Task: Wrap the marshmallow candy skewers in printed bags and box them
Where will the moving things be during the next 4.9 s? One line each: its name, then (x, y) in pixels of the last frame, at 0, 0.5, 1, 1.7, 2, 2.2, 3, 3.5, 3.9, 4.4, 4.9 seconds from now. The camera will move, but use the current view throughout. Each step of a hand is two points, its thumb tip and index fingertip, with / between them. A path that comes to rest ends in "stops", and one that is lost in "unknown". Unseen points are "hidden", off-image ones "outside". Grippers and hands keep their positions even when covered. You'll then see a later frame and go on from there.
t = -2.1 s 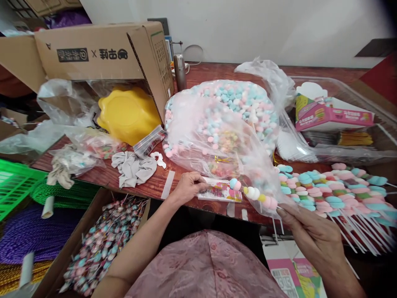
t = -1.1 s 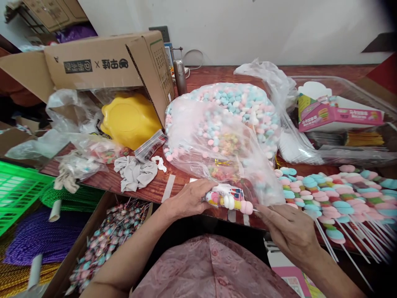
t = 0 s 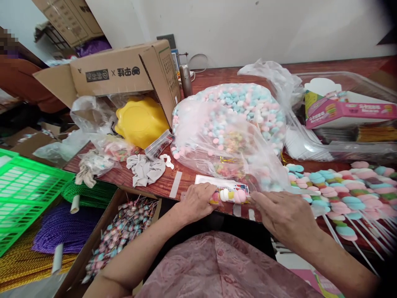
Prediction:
marshmallow skewer with white and yellow candies: (225, 195) (225, 210) (225, 205) (229, 224) (233, 222) (235, 226) (230, 220) (231, 218) (228, 212) (227, 218) (232, 225)
printed clear candy bag: (216, 196) (216, 208) (217, 205) (220, 228) (220, 220) (221, 225) (223, 222) (224, 229) (221, 216) stops
left hand: (217, 202)/(214, 197) (230, 229)/(224, 215) (229, 220)/(220, 208) (232, 272)/(231, 248) (231, 256)/(233, 235) (228, 264)/(231, 239) (237, 249)/(247, 219) (232, 276)/(223, 247) (236, 251)/(244, 206) (240, 253)/(246, 199) (244, 260)/(253, 206)
right hand: (262, 201)/(252, 201) (263, 217)/(247, 211) (262, 207)/(254, 212) (261, 211)/(249, 210) (271, 219)/(257, 215) (273, 223)/(258, 217) (269, 215)/(260, 225) (254, 202)/(245, 198) (260, 205)/(249, 204) (261, 215)/(252, 220) (249, 227)/(240, 230)

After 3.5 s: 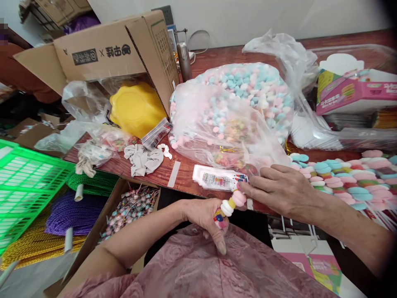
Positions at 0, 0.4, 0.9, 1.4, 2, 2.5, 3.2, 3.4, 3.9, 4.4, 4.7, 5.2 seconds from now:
marshmallow skewer with white and yellow candies: (227, 208) (225, 202) (224, 207) (229, 214) (217, 203) (214, 201) (213, 206) (212, 207) (210, 212) (210, 213) (209, 210) (205, 216)
printed clear candy bag: (220, 219) (218, 206) (219, 209) (217, 208) (214, 207) (211, 202) (212, 207) (210, 207) (208, 213) (209, 214) (208, 210) (205, 217)
left hand: (225, 264)/(218, 235) (231, 239)/(242, 196) (235, 241)/(245, 189) (239, 247)/(252, 196) (223, 238)/(213, 215) (226, 228)/(218, 210) (225, 224)/(217, 211) (224, 226)/(216, 212) (224, 238)/(212, 219) (216, 241)/(207, 222) (214, 228)/(208, 216) (219, 241)/(208, 224)
right hand: (252, 193)/(243, 188) (258, 195)/(247, 195) (259, 206)/(249, 210) (246, 217)/(237, 219) (252, 190)/(245, 197) (243, 191)/(240, 200) (233, 201)/(232, 208) (235, 203)/(236, 212) (228, 202)/(233, 211) (231, 202)/(235, 213) (233, 200)/(237, 214) (219, 211)/(219, 222)

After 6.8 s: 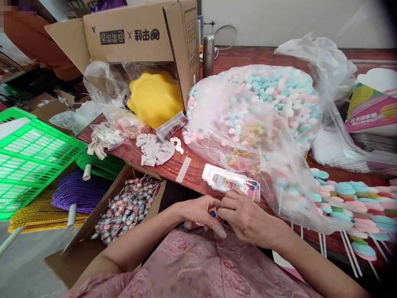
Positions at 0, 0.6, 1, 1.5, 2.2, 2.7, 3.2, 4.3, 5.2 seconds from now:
marshmallow skewer with white and yellow candies: (208, 216) (206, 209) (221, 194) (212, 191) (229, 196) (225, 199) (201, 219) (204, 188) (223, 181)
printed clear candy bag: (205, 218) (203, 211) (221, 194) (212, 191) (229, 198) (224, 202) (198, 221) (202, 190) (222, 183)
gold twist tie: hidden hidden hidden hidden hidden hidden hidden (239, 152) (226, 174)
left hand: (227, 241)/(220, 223) (228, 222)/(221, 214) (231, 201)/(231, 198) (219, 178)/(221, 184) (229, 183)/(231, 194) (231, 182)/(225, 195) (225, 208)/(218, 215) (215, 176)/(212, 186) (228, 171)/(225, 182)
right hand: (223, 216)/(222, 223) (226, 202)/(218, 199) (241, 189)/(238, 194) (233, 184)/(231, 173) (234, 181)/(229, 180) (235, 179)/(234, 182) (238, 198)/(223, 201) (245, 154)/(243, 157) (232, 175)/(217, 167)

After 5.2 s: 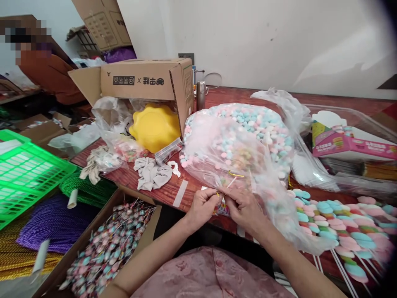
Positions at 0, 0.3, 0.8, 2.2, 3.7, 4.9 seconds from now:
marshmallow skewer with white and yellow candies: (220, 204) (221, 206) (221, 206) (207, 256) (220, 211) (219, 213)
printed clear candy bag: (220, 206) (221, 208) (221, 208) (205, 257) (220, 211) (219, 213)
gold twist tie: (222, 197) (222, 199) (221, 197) (224, 263) (225, 215) hidden
left hand: (224, 194)/(222, 205) (223, 198)/(224, 209) (222, 197)/(222, 208) (218, 255)/(224, 260) (223, 227)/(218, 219) (221, 220)/(218, 217)
right hand: (228, 198)/(214, 190) (231, 205)/(214, 194) (228, 204)/(228, 198) (235, 265)/(220, 263) (227, 210)/(228, 215) (233, 214)/(230, 217)

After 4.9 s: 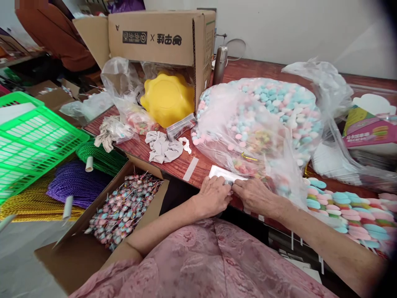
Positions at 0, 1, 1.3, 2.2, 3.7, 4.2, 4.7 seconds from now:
marshmallow skewer with white and yellow candies: (228, 190) (241, 175) (231, 163) (225, 177) hidden hidden hidden
printed clear candy bag: (228, 190) (241, 175) (230, 160) (225, 177) hidden hidden hidden
marshmallow skewer with blue and pink candies: hidden hidden hidden hidden hidden (353, 249) (328, 229)
left hand: (230, 196)/(227, 194) (245, 189)/(244, 162) (218, 159)/(224, 147) (216, 184)/(225, 179) (236, 187)/(245, 187) (231, 187)/(236, 190) (234, 182)/(234, 187)
right hand: (242, 192)/(238, 195) (249, 175)/(246, 183) (233, 182)/(234, 189) (218, 187)/(217, 184) outside (369, 249)/(362, 255) unknown

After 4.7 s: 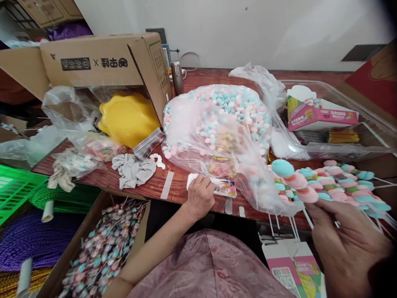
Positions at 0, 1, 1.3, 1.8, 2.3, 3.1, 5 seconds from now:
marshmallow skewer with blue and pink candies: (294, 208) (247, 186) (243, 191) (234, 191) (223, 189) (217, 197) (202, 211)
printed clear candy bag: (216, 186) (218, 183) (219, 183) (221, 185) (217, 189) (216, 197) (200, 216)
left hand: (211, 187)/(212, 191) (211, 186)/(209, 187) (211, 187)/(211, 188) (214, 190)/(213, 191) (215, 194)/(213, 188) (223, 208)/(214, 197) (211, 199)/(214, 202)

